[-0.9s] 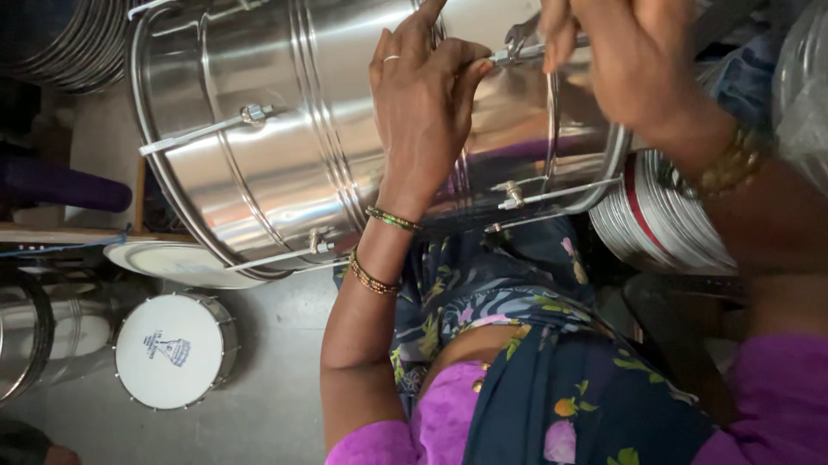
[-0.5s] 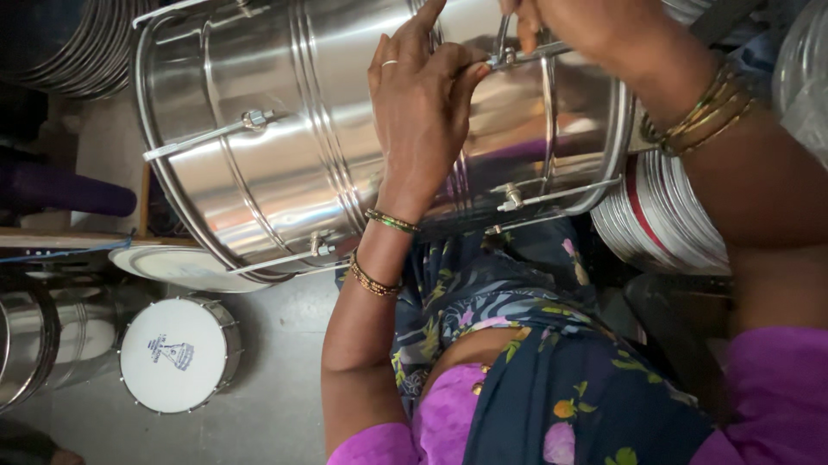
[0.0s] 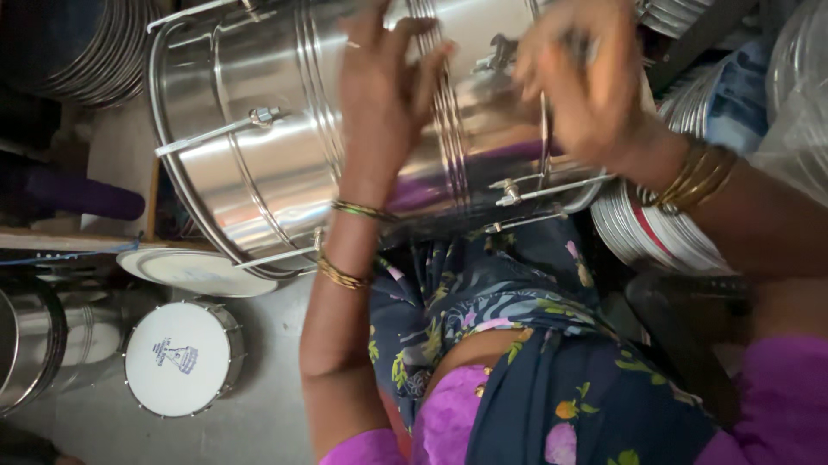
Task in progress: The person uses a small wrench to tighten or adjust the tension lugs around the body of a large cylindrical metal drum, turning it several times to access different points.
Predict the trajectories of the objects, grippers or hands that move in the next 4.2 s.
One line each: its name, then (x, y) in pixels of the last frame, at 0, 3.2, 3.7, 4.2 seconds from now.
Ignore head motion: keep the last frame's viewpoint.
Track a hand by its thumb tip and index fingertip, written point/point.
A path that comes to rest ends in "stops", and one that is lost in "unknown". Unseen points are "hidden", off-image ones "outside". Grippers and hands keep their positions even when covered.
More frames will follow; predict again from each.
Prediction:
left hand: (441, 57)/(417, 38) (370, 27)/outside stops
right hand: (543, 50)/(539, 23) (510, 74)/(528, 45) (572, 76)/(580, 67) (501, 68)/(500, 77)

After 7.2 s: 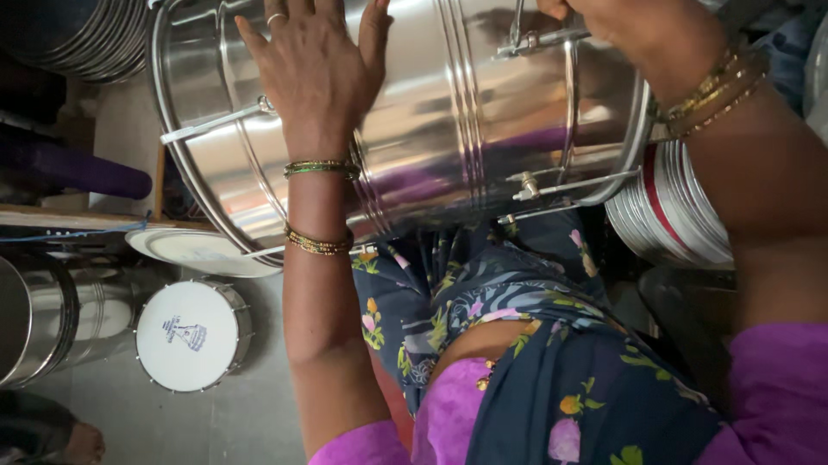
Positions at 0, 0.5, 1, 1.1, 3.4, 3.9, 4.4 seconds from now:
large steel cylindrical drum: (401, 106) (399, 107) (397, 109) (406, 106) (445, 116) stops
small metal wrench: hidden (518, 55) (461, 40) (432, 50) hidden hidden hidden

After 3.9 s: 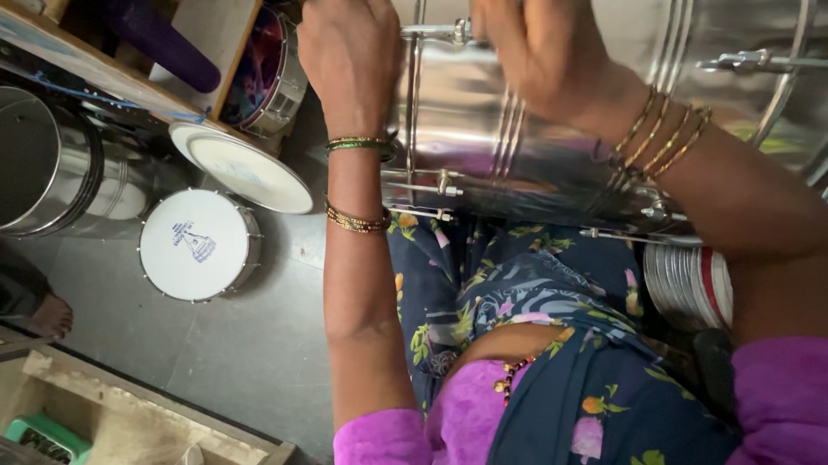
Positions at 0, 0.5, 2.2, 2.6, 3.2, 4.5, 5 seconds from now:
small metal wrench: hidden hidden hidden (472, 6) (463, 25) (465, 42) (471, 18)
left hand: outside/(356, 14) outside/(355, 18) outside/(354, 19) outside outside outside outside
right hand: (499, 7)/(495, 26) (510, 7)/(514, 23) (484, 14)/(488, 29) outside/(506, 17) outside/(465, 13) outside/(464, 24) (464, 15)/(462, 5)

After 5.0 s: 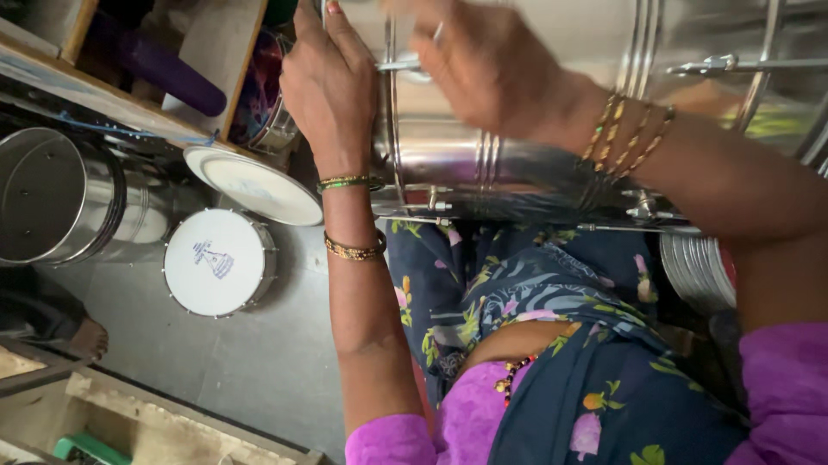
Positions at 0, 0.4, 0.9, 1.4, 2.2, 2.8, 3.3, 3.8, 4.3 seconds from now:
large steel cylindrical drum: (567, 103) (565, 98) (563, 108) (560, 120) (561, 116) (566, 96) (550, 75) (543, 36) (515, 65)
small metal wrench: (436, 34) (438, 35) (585, 57) (705, 52) outside outside hidden hidden hidden
left hand: (332, 8)/outside (333, 15)/outside (322, 49)/(299, 27) (310, 83)/(288, 63) (304, 119)/(307, 140) (303, 85)/(302, 85) (281, 49)/(291, 68) (289, 37)/(290, 26) (300, 52)/(298, 38)
right hand: (428, 32)/(427, 21) outside/(438, 32) outside/(594, 24) outside outside outside unknown

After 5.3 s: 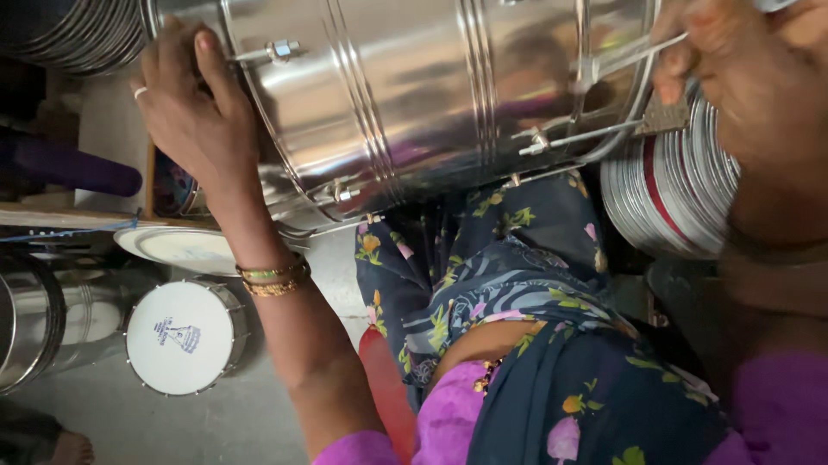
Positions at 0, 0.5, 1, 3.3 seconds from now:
large steel cylindrical drum: (414, 84) (405, 79) (409, 81) (382, 64)
small metal wrench: (637, 54) (606, 25) hidden hidden
left hand: (201, 31)/(194, 22) (227, 90)/(202, 49) (249, 95)/(207, 52) outside
right hand: (698, 20)/(674, 54) outside unknown

